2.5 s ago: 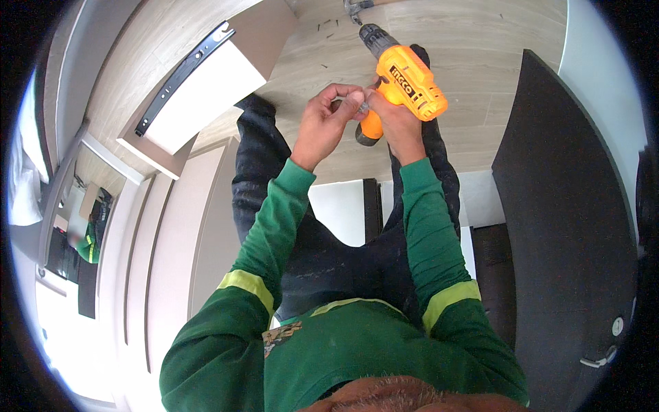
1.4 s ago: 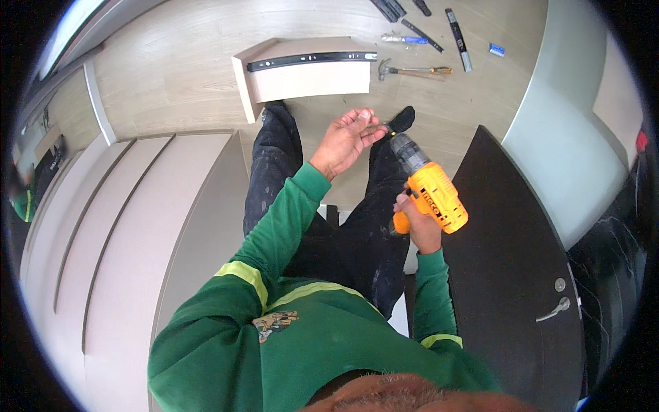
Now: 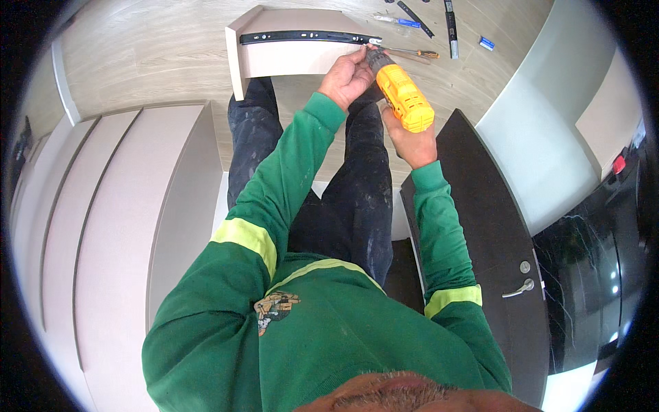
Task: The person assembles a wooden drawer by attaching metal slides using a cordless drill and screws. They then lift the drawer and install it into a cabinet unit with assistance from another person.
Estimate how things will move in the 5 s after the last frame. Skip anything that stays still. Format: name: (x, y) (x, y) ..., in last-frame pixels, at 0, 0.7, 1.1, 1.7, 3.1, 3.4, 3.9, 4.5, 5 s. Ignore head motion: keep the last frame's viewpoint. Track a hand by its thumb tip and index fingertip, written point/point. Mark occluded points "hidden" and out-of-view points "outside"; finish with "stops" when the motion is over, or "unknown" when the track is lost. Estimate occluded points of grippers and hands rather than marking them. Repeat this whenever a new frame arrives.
orange cordless drill: (399, 93) (397, 84) (397, 82) (401, 80) (396, 83) (397, 83) (387, 88) (381, 91) (380, 92)
left hand: (361, 46)/(372, 45) (359, 45)/(369, 43) (359, 46)/(370, 43) (371, 49)/(396, 63) (360, 44)/(360, 38) (361, 44)/(360, 38) stops
right hand: (384, 108)/(387, 100) (386, 101)/(388, 91) (385, 100)/(387, 90) (384, 95)/(386, 82) (379, 99)/(382, 91) (379, 100)/(383, 90) (374, 106)/(380, 90) (367, 108)/(380, 93) (366, 108)/(382, 94)

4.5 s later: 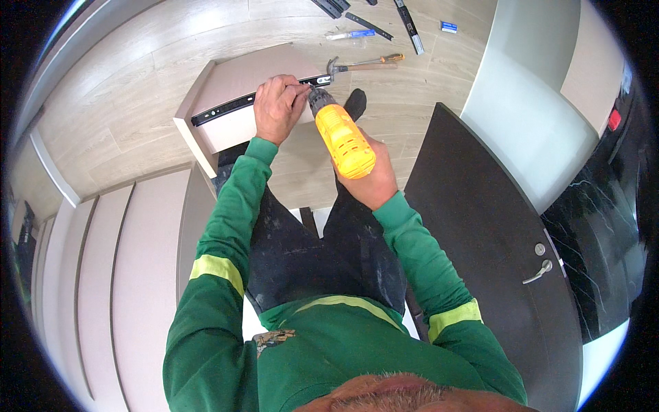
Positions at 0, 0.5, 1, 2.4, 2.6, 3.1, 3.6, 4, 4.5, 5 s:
orange cordless drill: (341, 136) (340, 137) (350, 129) (354, 123) (356, 122) (361, 119) (361, 116) stops
right hand: (331, 158)/(341, 138) (330, 159)/(342, 138) (339, 151)/(342, 132) (343, 144)/(344, 134) (344, 144)/(345, 133) (346, 144)/(347, 130) (349, 142)/(348, 130) (347, 140)/(348, 126) stops

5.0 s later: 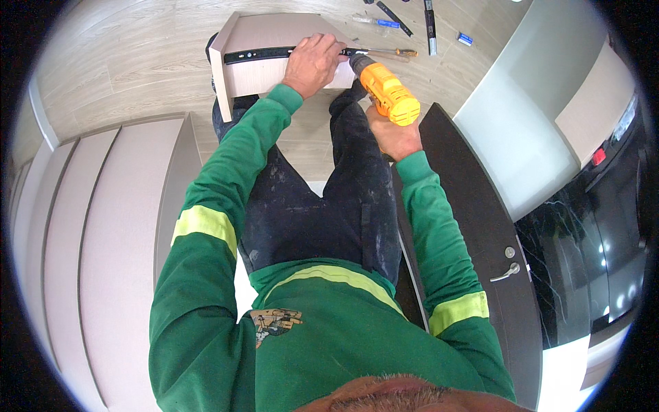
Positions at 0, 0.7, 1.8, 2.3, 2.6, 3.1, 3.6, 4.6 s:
orange cordless drill: (386, 91) (380, 91) (396, 159) (381, 147) (381, 136) (386, 128) (393, 124) (398, 124)
wooden drawer with metal slide: (282, 59) (282, 57) (268, 52) (282, 60) stops
small clear plastic screw bag: hidden hidden hidden (337, 61) (337, 61) (325, 60) (352, 93) (377, 107)
left hand: (344, 58)/(344, 46) (341, 54)/(338, 42) (314, 36)/(321, 22) (295, 126)/(307, 118) (310, 90)/(309, 87) (310, 60)/(301, 57) (338, 90)/(334, 85) (356, 100)/(355, 99)
right hand: (371, 108)/(374, 99) (379, 106)/(388, 93) (373, 166)/(375, 160) (365, 150)/(363, 148) (364, 139)/(365, 137) (369, 129)/(371, 126) (374, 119)/(377, 119) (378, 118)/(382, 115)

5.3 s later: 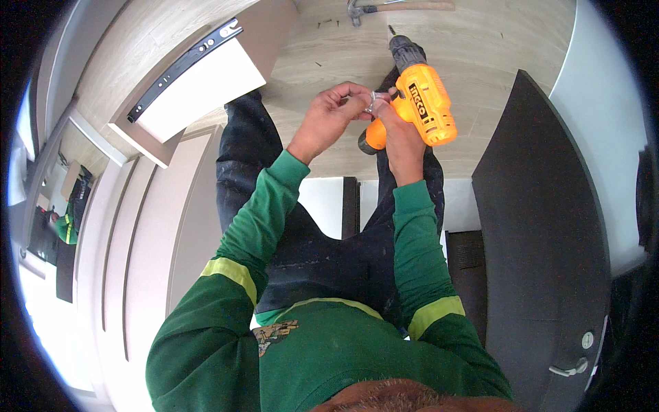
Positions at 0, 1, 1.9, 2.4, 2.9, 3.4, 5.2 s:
orange cordless drill: (420, 101) (415, 99) (407, 101) (406, 102) (402, 102) (404, 102) (505, 132)
small clear plastic screw bag: (374, 102) (358, 105) (353, 106) (342, 92) (355, 104) (363, 108) (380, 29)
left hand: (365, 98)/(372, 95) (365, 106)/(365, 104) (352, 102)/(358, 99) (348, 89)/(347, 85) (360, 103)/(363, 100) (361, 100)/(361, 105) (432, 69)/(435, 66)
right hand: (379, 100)/(385, 94) (378, 100)/(383, 96) (370, 107)/(371, 105) (361, 109)/(370, 102) (366, 107)/(372, 103) (370, 107)/(371, 105) (494, 112)/(496, 111)

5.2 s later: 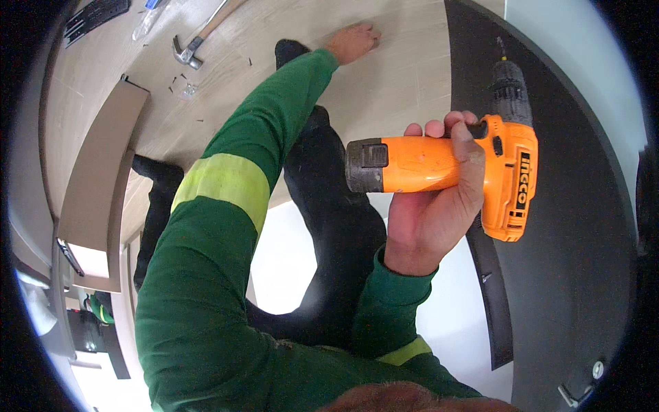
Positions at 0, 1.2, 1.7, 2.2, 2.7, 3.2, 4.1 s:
orange cordless drill: (492, 165) (218, 359) (215, 356) (199, 367) (150, 357) (130, 352) (108, 327)
small dark screw: hidden (145, 293) (144, 297) (136, 286) (106, 252) (99, 240) (93, 222)
left hand: (371, 47)/(375, 41) (137, 291)/(137, 283) (132, 290)/(132, 284) (126, 281)/(128, 277) (104, 252)/(106, 249) (100, 240)/(98, 237) (95, 223)/(91, 221)
right hand: (464, 131)/(469, 119) (218, 354)/(222, 348) (219, 354)/(219, 345) (205, 367)/(186, 359) (170, 362)/(143, 353) (148, 356)/(132, 353) (130, 337)/(118, 321)

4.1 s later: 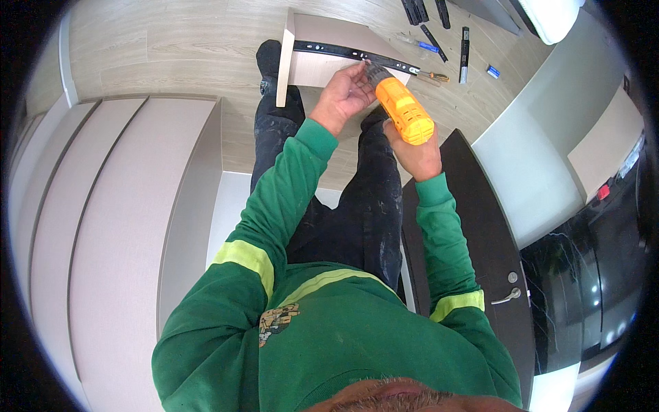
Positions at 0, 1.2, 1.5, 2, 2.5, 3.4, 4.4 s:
orange cordless drill: (402, 107) (408, 103) (397, 108) (373, 98) (360, 88) (362, 75) (357, 77)
wooden drawer with metal slide: (343, 59) (343, 59) (343, 59) (343, 59) (343, 59) (320, 56) (322, 54)
small dark screw: (366, 62) (369, 60) (357, 62) (332, 57) (321, 51) hidden hidden
left hand: (361, 62)/(370, 62) (365, 58)/(375, 60) (352, 63)/(360, 62) (328, 58)/(338, 58) (315, 52)/(325, 50) (299, 80)/(287, 62) (303, 80)/(292, 62)
right hand: (387, 122)/(392, 111) (392, 120)/(396, 111) (383, 124)/(387, 109) (363, 121)/(364, 102) (351, 109)/(353, 92) (354, 99)/(353, 81) (359, 99)/(359, 74)

